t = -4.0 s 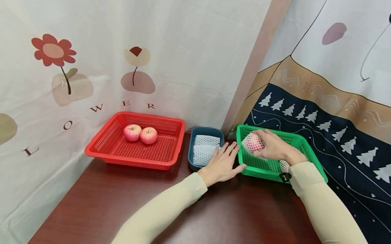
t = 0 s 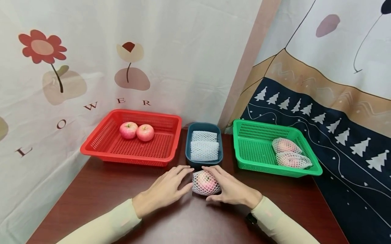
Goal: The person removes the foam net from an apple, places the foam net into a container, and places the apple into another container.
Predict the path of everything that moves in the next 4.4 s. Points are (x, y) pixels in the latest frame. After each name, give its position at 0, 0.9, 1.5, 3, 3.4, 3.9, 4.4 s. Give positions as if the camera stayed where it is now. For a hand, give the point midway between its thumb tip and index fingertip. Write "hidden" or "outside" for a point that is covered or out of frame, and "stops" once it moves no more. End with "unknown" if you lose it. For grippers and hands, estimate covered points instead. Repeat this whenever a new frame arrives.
red apple: (206, 182) (208, 176) (207, 176) (196, 175) (194, 172) (196, 171) (192, 167)
white foam net: (206, 183) (207, 177) (206, 177) (199, 175) (200, 171) (206, 172) (212, 167)
left hand: (187, 177) (187, 176) (189, 176) (188, 179) (187, 175) (192, 173) (190, 170)
right hand: (199, 183) (199, 178) (198, 177) (202, 172) (206, 171) (204, 170) (208, 165)

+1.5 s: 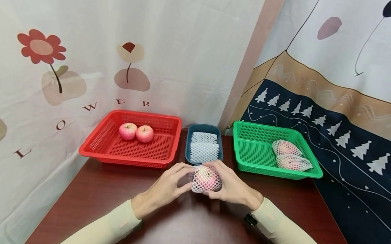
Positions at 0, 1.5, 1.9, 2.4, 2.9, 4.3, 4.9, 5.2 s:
red apple: (207, 178) (196, 177) (194, 174) (196, 173) (192, 169) (189, 168) stops
white foam net: (206, 179) (199, 177) (200, 173) (206, 174) (213, 169) (213, 133) (204, 128) (200, 132)
left hand: (189, 178) (188, 181) (187, 178) (192, 175) (190, 172) (187, 170) stops
right hand: (198, 179) (202, 174) (206, 173) (204, 172) (208, 167) (214, 129) (205, 125) (201, 130)

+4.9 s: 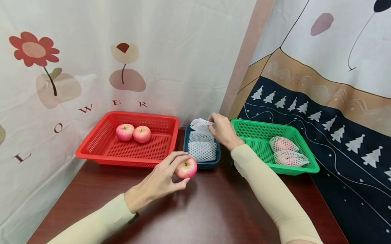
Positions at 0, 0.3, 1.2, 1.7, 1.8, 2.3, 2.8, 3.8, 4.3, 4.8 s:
red apple: (186, 167) (186, 167) (183, 164) (183, 162) (182, 161) (179, 155) (174, 144) (163, 130) stops
white foam net: (202, 127) (198, 131) (197, 140) (198, 140) (198, 140) (199, 140) (203, 139) stops
left hand: (185, 170) (184, 170) (182, 167) (181, 164) (180, 163) (176, 155) (172, 143) (160, 128) (158, 126) (158, 130)
right hand: (203, 124) (198, 129) (192, 147) (194, 145) (194, 145) (196, 141) (199, 142) (215, 139) (225, 138) (234, 136)

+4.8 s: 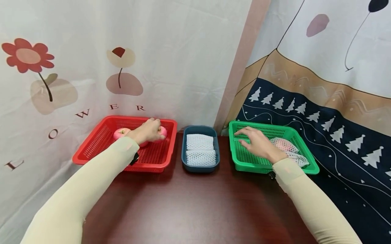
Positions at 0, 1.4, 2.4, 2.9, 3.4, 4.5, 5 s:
left hand: (156, 134) (162, 128) (204, 145) (221, 151) (233, 154) unknown
right hand: (232, 138) (249, 136) (262, 136) (267, 137) (268, 138) (273, 151) (275, 148)

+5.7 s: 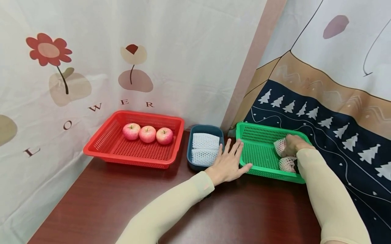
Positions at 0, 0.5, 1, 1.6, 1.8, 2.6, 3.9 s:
red apple: (285, 146) (281, 142) (275, 139) (268, 140) (265, 141) (259, 143) (233, 165)
white foam net: (282, 146) (279, 143) (274, 140) (266, 140) (264, 141) (258, 144) (231, 164)
right hand: (281, 153) (278, 143) (272, 139) (262, 140) (260, 140) (254, 143) (225, 164)

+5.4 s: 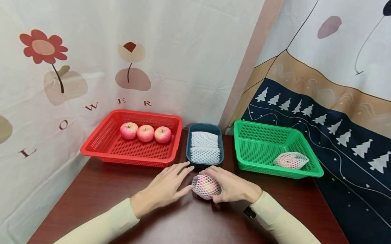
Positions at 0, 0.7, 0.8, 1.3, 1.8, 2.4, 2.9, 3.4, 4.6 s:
red apple: (207, 186) (207, 189) (207, 189) (207, 188) (209, 179) (206, 174) (204, 175) (204, 174) (198, 167)
white foam net: (206, 186) (207, 189) (207, 189) (206, 189) (208, 180) (208, 175) (209, 176) (211, 174) (208, 168)
left hand: (187, 177) (187, 179) (187, 180) (188, 179) (189, 176) (194, 175) (200, 177) (201, 176) (196, 168)
right hand: (200, 186) (201, 187) (200, 188) (200, 189) (201, 181) (199, 174) (199, 171) (200, 169) (207, 166)

